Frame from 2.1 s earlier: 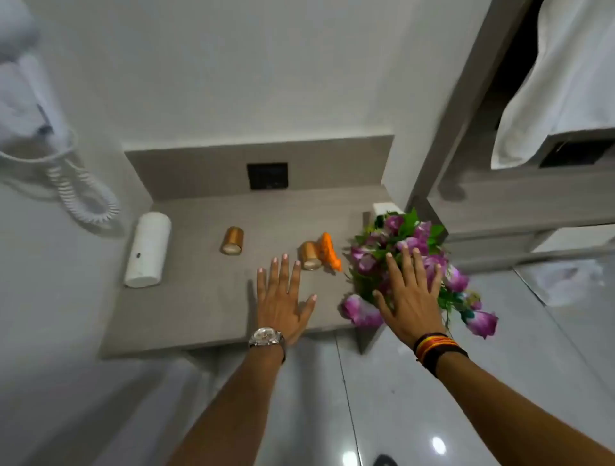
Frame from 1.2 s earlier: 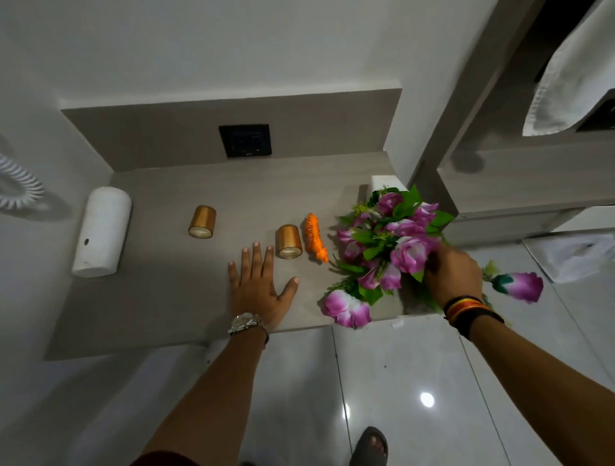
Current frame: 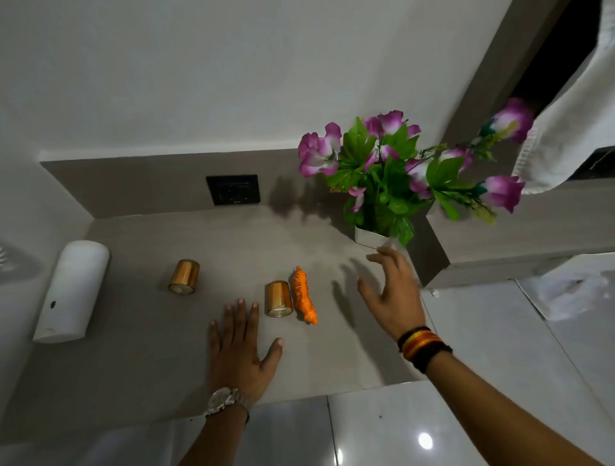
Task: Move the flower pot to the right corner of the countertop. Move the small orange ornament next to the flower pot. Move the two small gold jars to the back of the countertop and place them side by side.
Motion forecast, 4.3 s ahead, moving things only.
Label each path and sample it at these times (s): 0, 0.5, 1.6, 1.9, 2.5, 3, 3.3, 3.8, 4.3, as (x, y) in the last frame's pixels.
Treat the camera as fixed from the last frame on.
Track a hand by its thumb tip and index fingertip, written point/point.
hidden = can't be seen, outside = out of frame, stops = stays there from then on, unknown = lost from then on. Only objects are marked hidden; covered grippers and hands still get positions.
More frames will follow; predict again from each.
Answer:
white pot with purple flowers: (382, 187) (380, 186) (374, 177) stops
small orange animal ornament: (304, 296) (304, 296) (304, 295) (315, 254) (326, 224) stops
small gold candle jar: (279, 298) (279, 298) (279, 298) (279, 298) (279, 298) (276, 298) (282, 288) (272, 211) (267, 209)
left hand: (278, 340)/(254, 305) (276, 341)/(253, 306) (274, 338)/(254, 304) (259, 336)/(240, 301) (260, 334)/(238, 299) (253, 333)/(238, 299) (245, 330)/(227, 296) (245, 328)/(226, 289) (242, 324)/(224, 287)
right hand: (359, 279)/(370, 259) (350, 229)/(386, 229) (293, 315)/(310, 302) (313, 256)/(321, 278) (316, 231)/(337, 230) (255, 313)/(286, 299) (262, 297)/(287, 283) (258, 216)/(271, 202) (259, 238)/(279, 221)

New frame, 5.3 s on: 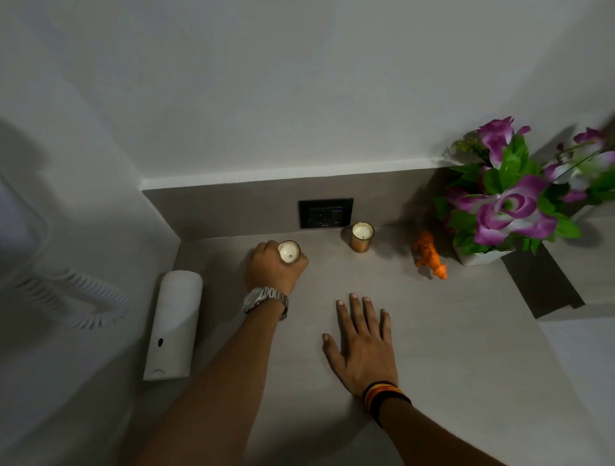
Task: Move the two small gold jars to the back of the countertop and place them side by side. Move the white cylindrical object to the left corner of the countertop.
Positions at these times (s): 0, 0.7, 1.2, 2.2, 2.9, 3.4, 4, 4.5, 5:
small gold candle jar: (289, 254) (293, 240) stops
white cylindrical air freshener: (174, 325) (174, 325) (174, 325) (174, 325) (174, 325) (174, 325) (179, 301) (177, 231) (173, 235)
left hand: (304, 254)/(286, 257) (302, 251)/(287, 244) (308, 332)/(288, 301) (306, 330)/(288, 298) (302, 249)/(282, 243) (226, 337)/(179, 324) (208, 319)/(157, 323) (205, 230)/(159, 237) (217, 253)/(172, 266)
right hand: (326, 333)/(342, 302) (327, 333)/(343, 301) (340, 316)/(359, 292) (326, 309)/(344, 282) (323, 314)/(339, 286) stops

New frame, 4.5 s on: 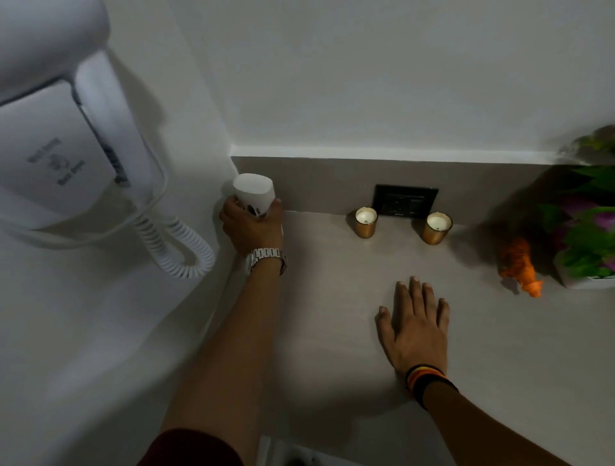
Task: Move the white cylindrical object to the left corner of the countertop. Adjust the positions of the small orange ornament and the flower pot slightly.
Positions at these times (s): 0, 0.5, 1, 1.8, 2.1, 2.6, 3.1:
left hand: (282, 202)/(240, 202) (287, 225)/(246, 230) (297, 241)/(255, 240) (349, 325)/(327, 288) stops
right hand: (384, 308)/(404, 284) (384, 308)/(404, 285) (384, 307)/(405, 284) (408, 258)/(429, 251) (428, 261)/(448, 244) (526, 291)/(553, 293) (571, 298)/(605, 307)

